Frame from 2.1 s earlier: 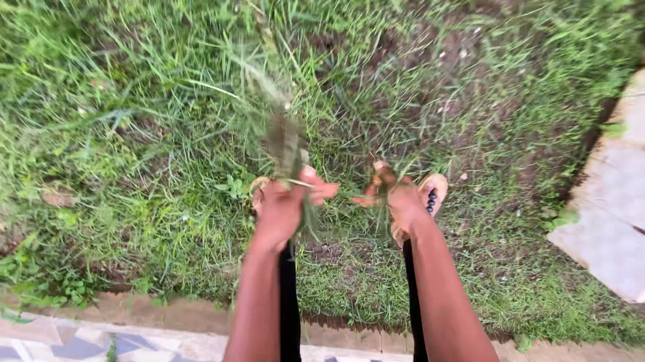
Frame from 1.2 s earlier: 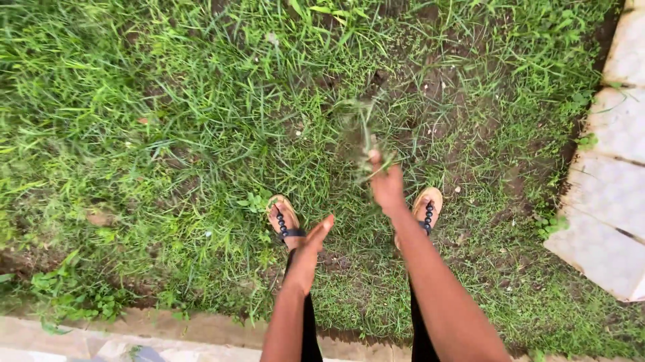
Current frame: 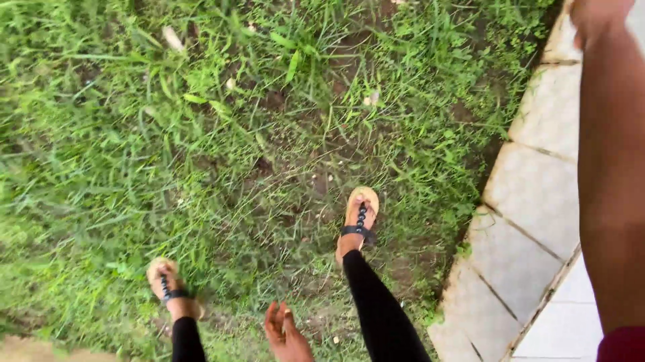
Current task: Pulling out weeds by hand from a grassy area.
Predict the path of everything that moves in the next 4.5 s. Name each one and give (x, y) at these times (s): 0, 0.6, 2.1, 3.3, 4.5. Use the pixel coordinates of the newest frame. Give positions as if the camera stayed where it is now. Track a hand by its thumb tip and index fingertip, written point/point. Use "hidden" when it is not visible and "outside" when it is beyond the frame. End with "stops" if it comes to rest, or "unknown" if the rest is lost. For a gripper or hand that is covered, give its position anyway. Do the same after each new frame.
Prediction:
right hand: (550, 15)/(548, 8) (329, 245)/(326, 232) (294, 204)/(313, 199) (287, 199)/(289, 211) (284, 212)/(289, 208)

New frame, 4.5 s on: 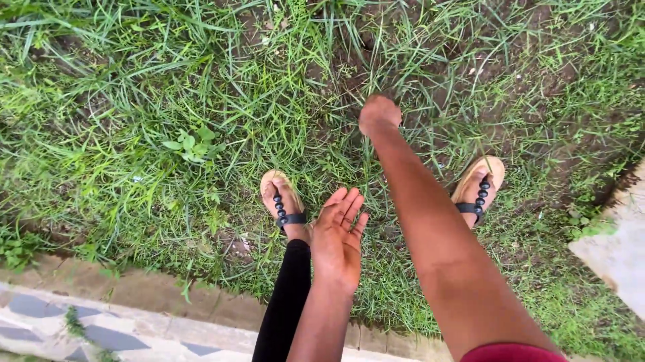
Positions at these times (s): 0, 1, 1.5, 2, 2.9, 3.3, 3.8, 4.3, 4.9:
bunch of grassy weeds with muddy roots: (378, 93) (465, 154) (417, 37) (408, 62) (500, 60) (420, 71) (550, 43) (436, 94) (430, 106)
left hand: (334, 203)/(343, 190) (332, 205)/(336, 191) (330, 206)/(335, 191) (333, 204)/(338, 189) (341, 206)/(347, 192) (334, 206)/(341, 191) (341, 207)/(346, 192) stops
right hand: (369, 114)/(375, 109) (461, 167)/(452, 177) (417, 59)/(419, 58) (412, 90)/(417, 85) (493, 88)/(481, 77) (432, 81)/(439, 81) (547, 49)/(538, 49) (436, 110)/(450, 107) (431, 136)/(435, 136)

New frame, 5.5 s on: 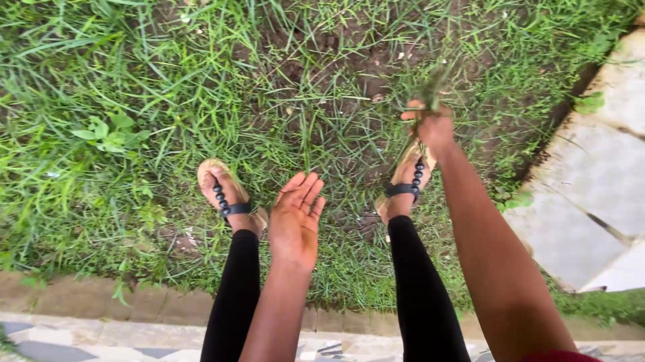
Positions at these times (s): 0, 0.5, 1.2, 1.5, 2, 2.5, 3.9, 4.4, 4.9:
bunch of grassy weeds with muddy roots: (431, 96) (376, 86) (416, 93) (363, 122) (374, 129) (374, 130) (344, 128) (348, 126) (372, 143)
left hand: (296, 189)/(302, 176) (301, 190)/(309, 175) (295, 193)/(301, 178) (299, 193)/(305, 177) (299, 188)/(306, 172) (307, 203)/(312, 188) (304, 222)/(315, 212) (304, 219)/(314, 211) (293, 216)/(300, 207)
right hand: (420, 110)/(414, 103) (375, 104)/(381, 100) (413, 102)/(408, 100) (350, 131)/(368, 129) (363, 144)/(363, 140) (371, 146)/(364, 144) (331, 134)/(339, 144) (331, 138)/(333, 145) (364, 153)/(360, 152)

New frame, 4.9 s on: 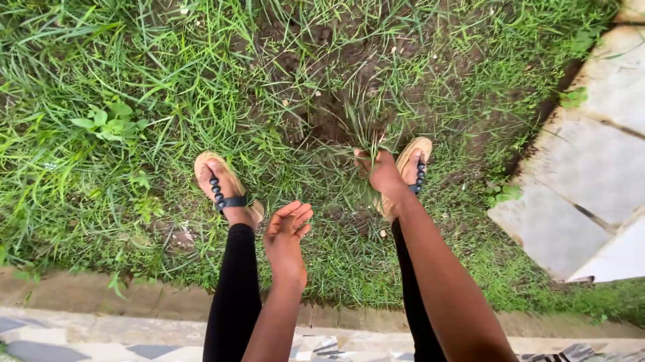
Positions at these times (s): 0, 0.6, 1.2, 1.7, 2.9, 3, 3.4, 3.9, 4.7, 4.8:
bunch of grassy weeds with muddy roots: (370, 143) (349, 205) (378, 84) (492, 17) (428, 66) (422, 70) (406, 92) (431, 111) (403, 100) (402, 104)
left hand: (291, 212)/(298, 204) (268, 213)/(270, 206) (264, 209)/(266, 202) (259, 199)/(265, 190) (326, 189)/(333, 181) (331, 187)/(340, 180) (348, 157)/(357, 154) (367, 113)/(363, 113) (383, 106)/(382, 113) (382, 106)/(383, 113)
right hand: (362, 153)/(358, 152) (342, 230)/(340, 226) (372, 106)/(364, 107) (476, 36)/(479, 38) (417, 84)/(419, 82) (414, 96)/(422, 92) (390, 109)/(412, 119) (420, 119)/(417, 124) (391, 117)/(390, 122) (392, 120)/(386, 126)

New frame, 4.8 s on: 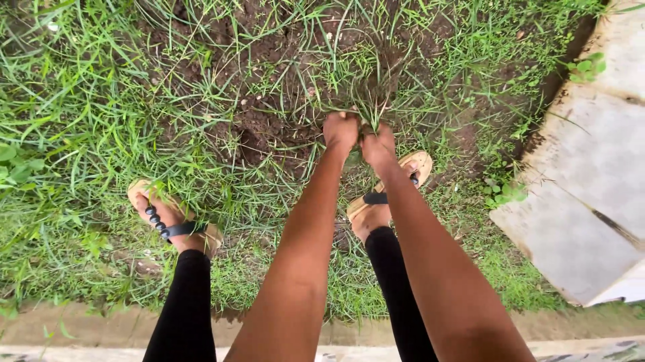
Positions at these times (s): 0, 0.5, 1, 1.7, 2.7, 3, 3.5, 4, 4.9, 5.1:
bunch of grassy weeds with muddy roots: (373, 107) (352, 140) (311, 205) (333, 99) hidden hidden hidden hidden hidden hidden
small tuft of green weeds: hidden hidden hidden hidden hidden hidden hidden hidden (244, 128) (261, 133)
left hand: (353, 112)/(356, 119) (318, 146)/(327, 151) (316, 217)/(309, 209) (354, 92)/(324, 104) (284, 153)/(264, 126) (267, 232)/(258, 209) (239, 222)/(234, 205) (213, 224)/(207, 210) (194, 228)/(184, 217) (191, 229)/(182, 218)
right hand: (364, 126)/(360, 133) (347, 151)/(348, 157) (309, 230)/(310, 231) (309, 247)/(325, 216) (330, 196)/(337, 176) (305, 107)/(315, 86) (208, 84)/(219, 74) (194, 87)/(217, 92) (230, 140)/(249, 139) (261, 147)/(266, 144)

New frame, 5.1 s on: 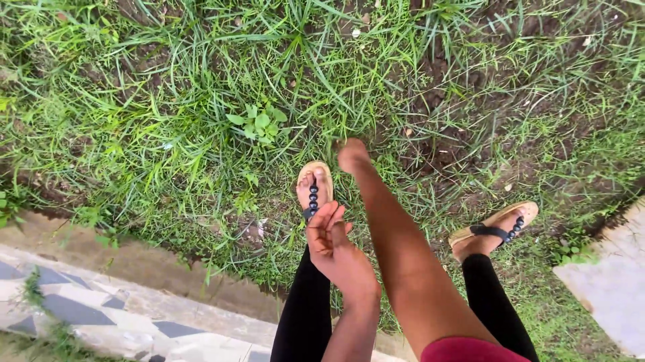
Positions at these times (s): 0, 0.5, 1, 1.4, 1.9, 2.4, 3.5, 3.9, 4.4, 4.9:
small tuft of green weeds: (349, 139) (393, 146) (356, 151) (363, 167) (427, 172) (369, 178) (354, 196) (437, 197) (427, 214) (418, 174)
left hand: (335, 222)/(328, 208) (337, 227)/(330, 215) (336, 225)/(328, 216) (337, 225)/(330, 214) (344, 225)/(340, 217) (345, 240)/(341, 234) (336, 237)/(336, 230) (336, 232)/(335, 225) (341, 240)/(342, 231) (334, 248)/(335, 240)
right hand: (344, 152)/(348, 150) (394, 146)/(389, 143) (343, 158)/(355, 161) (358, 172)/(357, 177) (426, 155)/(412, 165) (361, 190)/(364, 189) (352, 204)/(353, 213) (436, 199)/(424, 207) (423, 212)/(419, 226) (417, 181)/(412, 173)

